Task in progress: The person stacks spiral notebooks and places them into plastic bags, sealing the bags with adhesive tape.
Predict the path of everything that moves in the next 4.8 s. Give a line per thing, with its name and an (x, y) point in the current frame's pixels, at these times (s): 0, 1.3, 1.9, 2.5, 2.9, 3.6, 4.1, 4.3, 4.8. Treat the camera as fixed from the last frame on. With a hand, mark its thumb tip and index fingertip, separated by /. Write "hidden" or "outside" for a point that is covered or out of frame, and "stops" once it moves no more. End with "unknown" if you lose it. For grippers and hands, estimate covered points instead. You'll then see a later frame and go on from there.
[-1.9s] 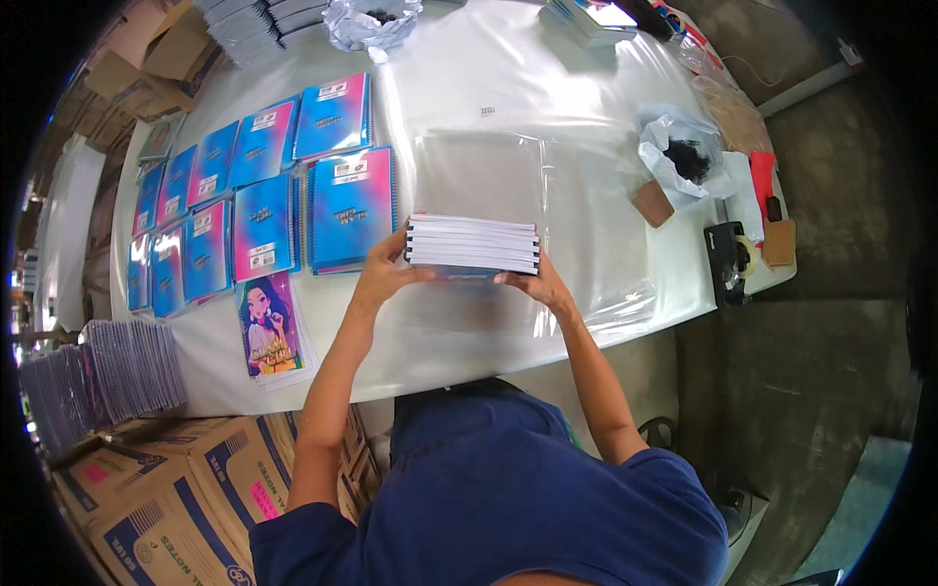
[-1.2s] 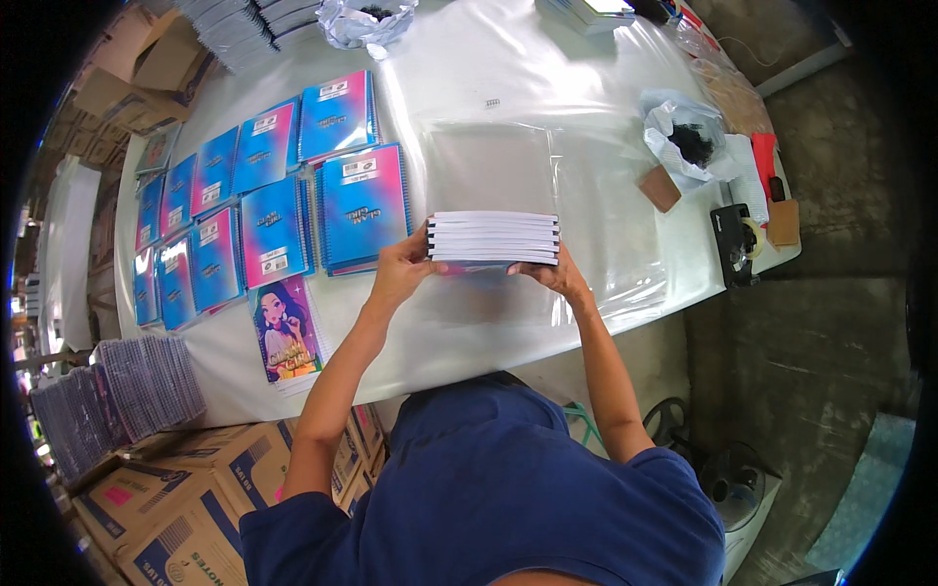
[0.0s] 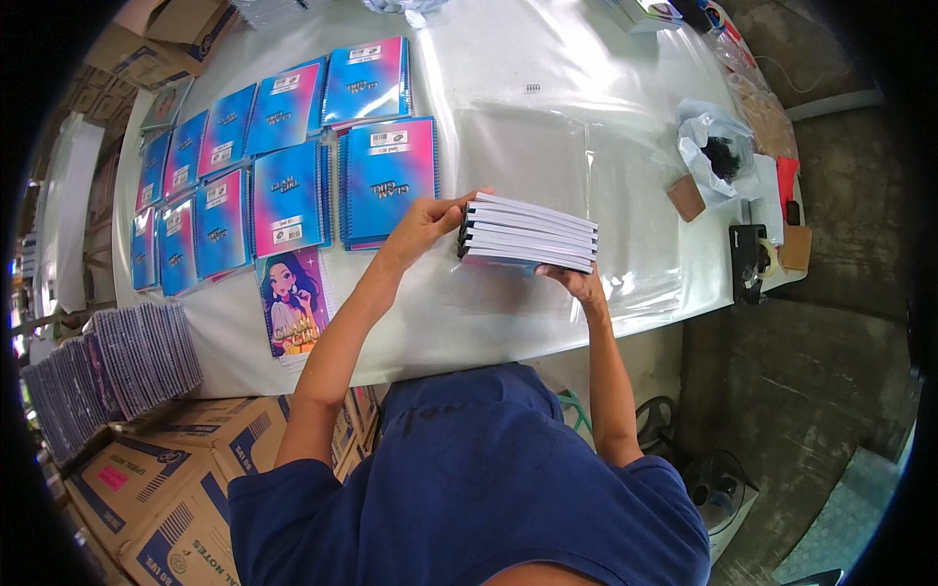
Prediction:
stack of blue and pink spiral notebooks: (529, 236) (527, 251) (530, 237) (564, 250) (610, 243) (605, 227) (654, 256) (639, 236) (612, 221)
blue and pink spiral notebook: (390, 180) (389, 178) (511, 270) hidden hidden hidden hidden hidden hidden
left hand: (466, 213)/(486, 194) (454, 229)/(435, 176) (505, 322)/(522, 290) (527, 291)/(501, 198) (586, 268)/(561, 197) (562, 236)/(548, 208) (577, 275)/(567, 215) (607, 260)/(578, 181) (556, 246)/(542, 205)
right hand: (534, 274)/(542, 243) (554, 250)/(558, 226) (563, 246)/(554, 243) (571, 305)/(601, 245) (608, 278)/(625, 222) (619, 251)/(627, 210) (672, 270)/(670, 239) (654, 269)/(659, 219) (621, 254)/(631, 209)

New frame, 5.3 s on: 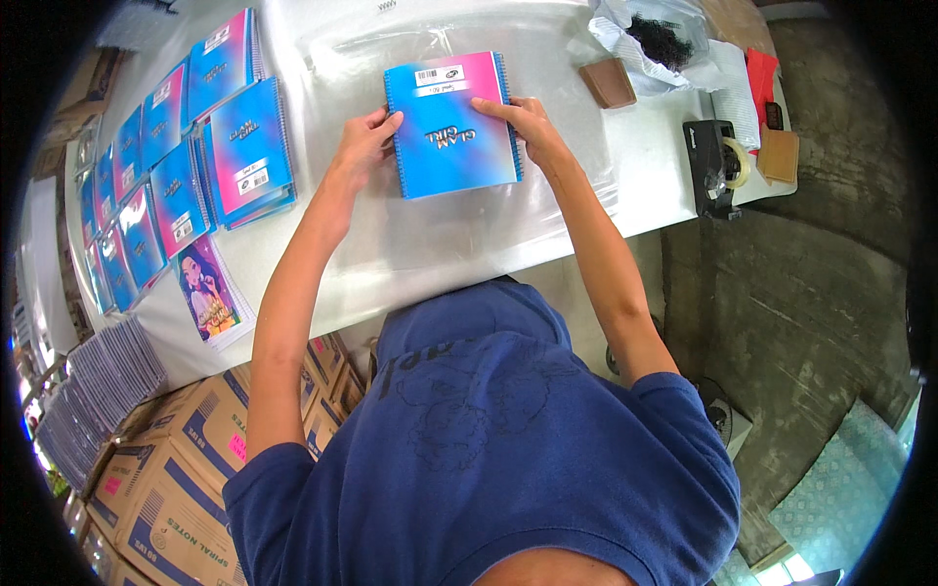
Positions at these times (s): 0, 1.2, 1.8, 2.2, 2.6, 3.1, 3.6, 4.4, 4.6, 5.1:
clear plastic wrapping sheet: (457, 154) (468, 144) (470, 137) (462, 133) (454, 138) stops
left hand: (404, 114)/(405, 111) (347, 149)/(337, 116) (534, 74)/(537, 76) (430, 86)/(423, 56) (447, 137)/(380, 105) (445, 136)/(383, 105) (440, 137)/(378, 106) (446, 137)/(386, 107) stops
right hand: (476, 108)/(486, 116) (604, 169)/(613, 166) (563, 185)/(569, 176) (485, 241)/(479, 226) (469, 264)/(445, 233) (522, 237)/(522, 212) (521, 235)/(529, 219) (504, 293)/(493, 281) (472, 109)/(468, 109) (409, 52)/(446, 66)

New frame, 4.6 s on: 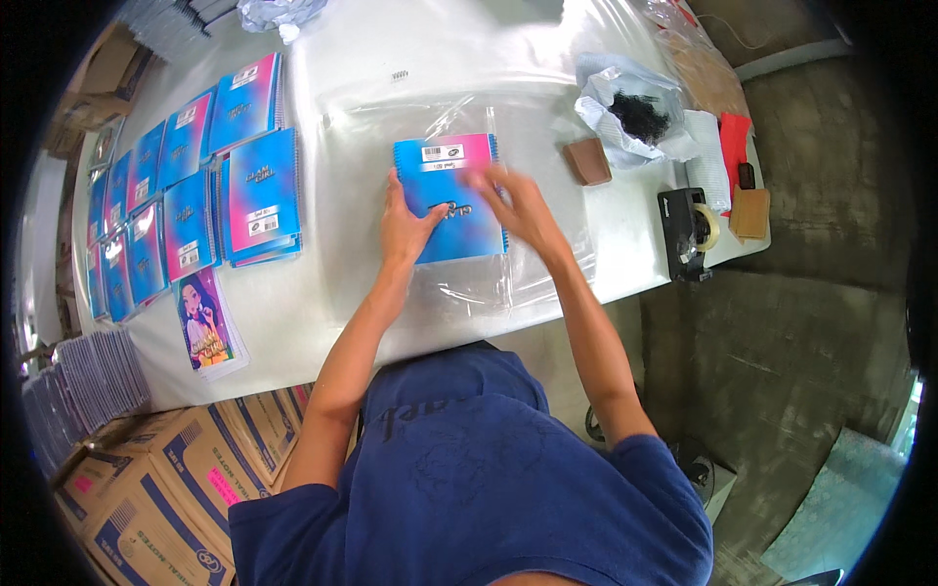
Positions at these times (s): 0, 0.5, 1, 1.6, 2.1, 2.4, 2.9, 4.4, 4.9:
left hand: (446, 206)/(391, 171) (452, 206)/(393, 170) (446, 208)/(394, 173) (431, 208)/(389, 176) (371, 240)/(329, 215) (350, 272)/(327, 233) (438, 264)/(435, 219) (442, 185)/(461, 184) (493, 172)/(522, 158)
right hand: (473, 184)/(469, 183) (421, 122)/(451, 138) (429, 111)/(444, 113) (459, 246)/(444, 217) (452, 264)/(445, 225) (446, 257)/(440, 227) (446, 215)/(450, 218) (494, 232)/(458, 216) (480, 240)/(437, 221)

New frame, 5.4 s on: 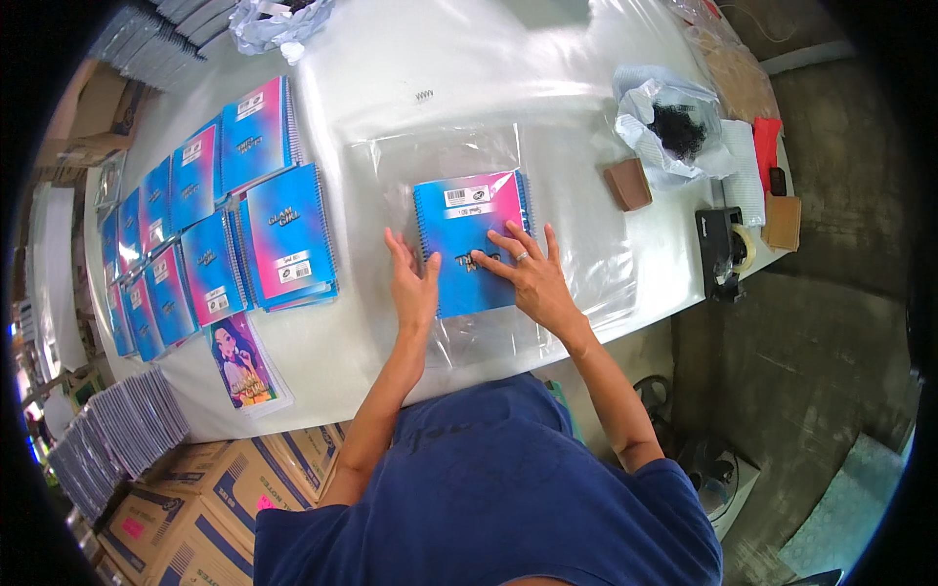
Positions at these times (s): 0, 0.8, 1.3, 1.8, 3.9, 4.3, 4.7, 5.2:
stack of blue and pink spiral notebooks: (473, 242) (473, 242) (473, 242) (473, 242) (473, 242) (473, 242) (473, 242) (491, 259)
clear plastic wrapping sheet: (473, 245) (489, 237) (493, 240) (487, 238) (472, 233) (493, 245) stops
piece of clear adhesive tape: hidden hidden hidden hidden (737, 296) (494, 221) (499, 223) hidden
left hand: (433, 252)/(386, 230) (479, 251)/(455, 213) (476, 231)/(522, 218) (488, 228)/(510, 222) (453, 217)/(493, 136) (483, 221)/(521, 147) (479, 199)/(473, 136) (462, 255)/(449, 211)
right hand: (524, 273)/(478, 255) (501, 266)/(498, 261) (497, 264)/(497, 259) (524, 269)/(499, 255) (737, 302)/(742, 304) (492, 241)/(506, 228) (505, 241)/(538, 217) (526, 264)/(552, 198)

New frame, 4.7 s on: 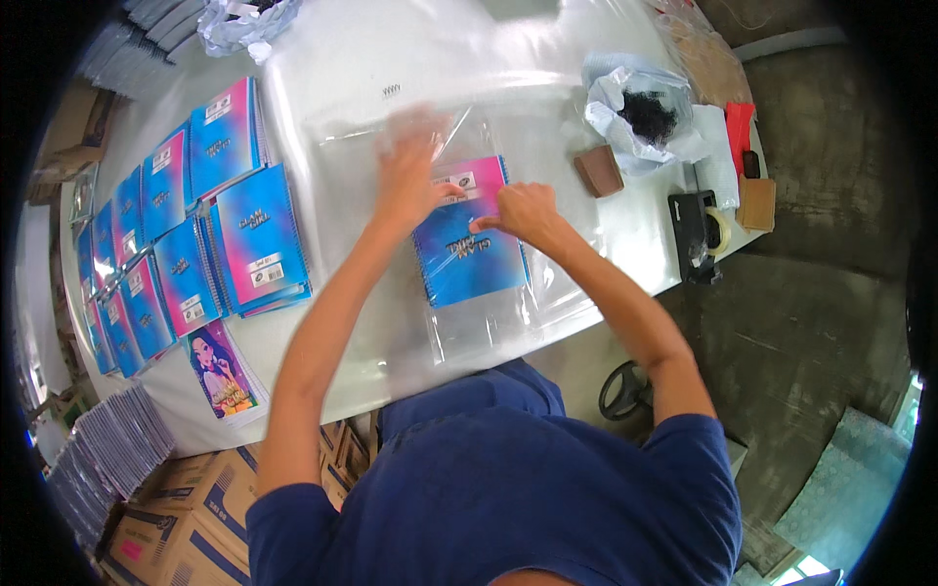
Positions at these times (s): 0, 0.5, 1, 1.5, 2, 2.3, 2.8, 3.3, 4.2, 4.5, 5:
stack of blue and pink spiral notebooks: (467, 233) (462, 252) (470, 243) (473, 244) (474, 238) (473, 239) (474, 238) (474, 243) (487, 244) (468, 237) (472, 241)
piece of clear adhesive tape: hidden hidden hidden hidden hidden hidden hidden hidden hidden (707, 263) (721, 289)
left hand: (448, 192)/(440, 128) (433, 250)/(418, 205) (433, 302)/(378, 206) (422, 290)/(435, 242) (457, 267)/(457, 232) (450, 247)/(454, 211) (452, 231)/(455, 205) (452, 245)/(465, 220) (415, 273)/(450, 232) (377, 261)/(419, 220) (392, 263)/(431, 224)
right hand: (476, 233)/(508, 207) (498, 255)/(521, 188) (527, 277)/(545, 199) (528, 270)/(532, 244) (515, 265)/(519, 245) (508, 239)/(516, 221) (507, 223)/(503, 206) (513, 230)/(488, 214) (722, 262)/(726, 260) (712, 257)/(706, 256) (711, 287)/(710, 290)

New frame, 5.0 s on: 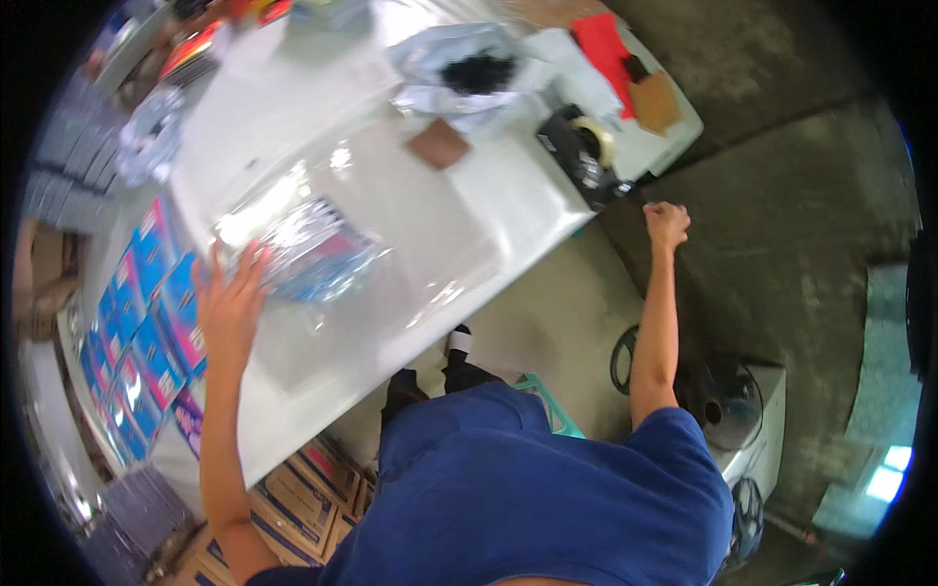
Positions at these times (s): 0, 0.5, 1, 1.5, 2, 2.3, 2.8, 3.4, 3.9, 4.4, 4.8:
stack of blue and pink spiral notebooks: (312, 252) (305, 246) (297, 251) (289, 248) (259, 291) (266, 296) (245, 302) (239, 313) (232, 317) (221, 314) (237, 307)
clear plastic wrapping sheet: (315, 256) (316, 248) (317, 250) (283, 255) (262, 294) (274, 298) (228, 309) (219, 319) (223, 323) (223, 318) (238, 309)
piece of clear adhesive tape: (643, 202) (309, 264) hidden hidden hidden hidden hidden hidden hidden hidden hidden
left hand: (255, 292)/(261, 250) (282, 283)/(280, 237) (204, 198)/(225, 174) (202, 343)/(181, 311) (173, 336)/(181, 247) (270, 351)/(232, 261) (252, 350)/(224, 272) (260, 332)/(239, 300) (265, 333)/(239, 303) (258, 345)/(226, 312) (276, 345)/(250, 306)
right hand: (631, 206)/(633, 209) (302, 270)/(314, 282) (288, 356)/(294, 343) (310, 254)/(254, 221) (315, 287)/(283, 247) (279, 304)/(223, 266) (217, 272)/(177, 255) (214, 343)/(174, 301) (211, 303)/(161, 283) (203, 297)/(163, 317) (262, 299)/(234, 309)

